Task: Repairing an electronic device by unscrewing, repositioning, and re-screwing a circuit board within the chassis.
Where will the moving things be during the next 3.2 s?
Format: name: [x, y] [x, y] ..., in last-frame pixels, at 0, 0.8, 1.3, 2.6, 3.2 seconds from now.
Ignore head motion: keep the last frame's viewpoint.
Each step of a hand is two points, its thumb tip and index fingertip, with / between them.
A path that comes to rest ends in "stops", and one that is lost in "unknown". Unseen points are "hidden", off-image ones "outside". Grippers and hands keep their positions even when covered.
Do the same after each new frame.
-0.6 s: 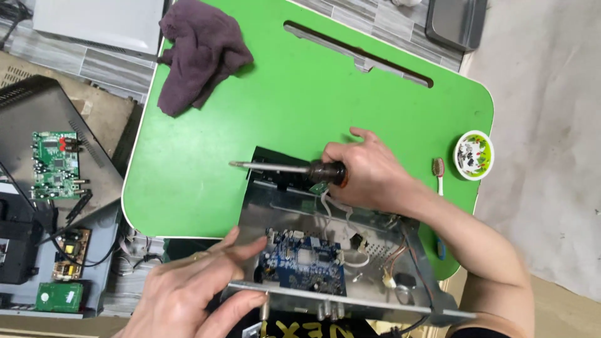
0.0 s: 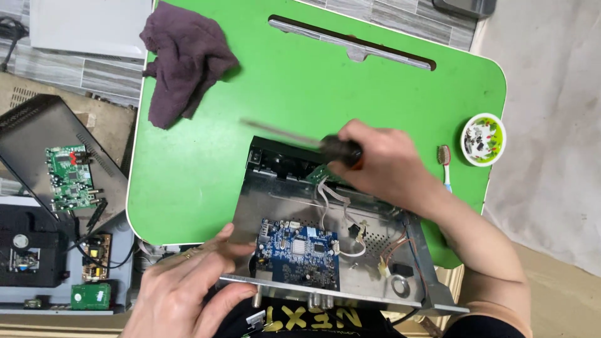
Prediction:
open metal device chassis with blue circuit board: [333, 235] [334, 179] [330, 177] [336, 180] [334, 180]
black-handled screwdriver: [317, 146] [527, 146] [508, 130] [484, 122] [498, 118]
left hand: [253, 289]/[234, 276] [275, 246]/[263, 232] [253, 242]/[249, 208] [320, 120]/[325, 120] [320, 117]/[326, 116]
right hand: [333, 163]/[341, 147] [508, 172]/[522, 165] [499, 158]/[516, 153] [490, 152]/[502, 139] [490, 148]/[503, 136]

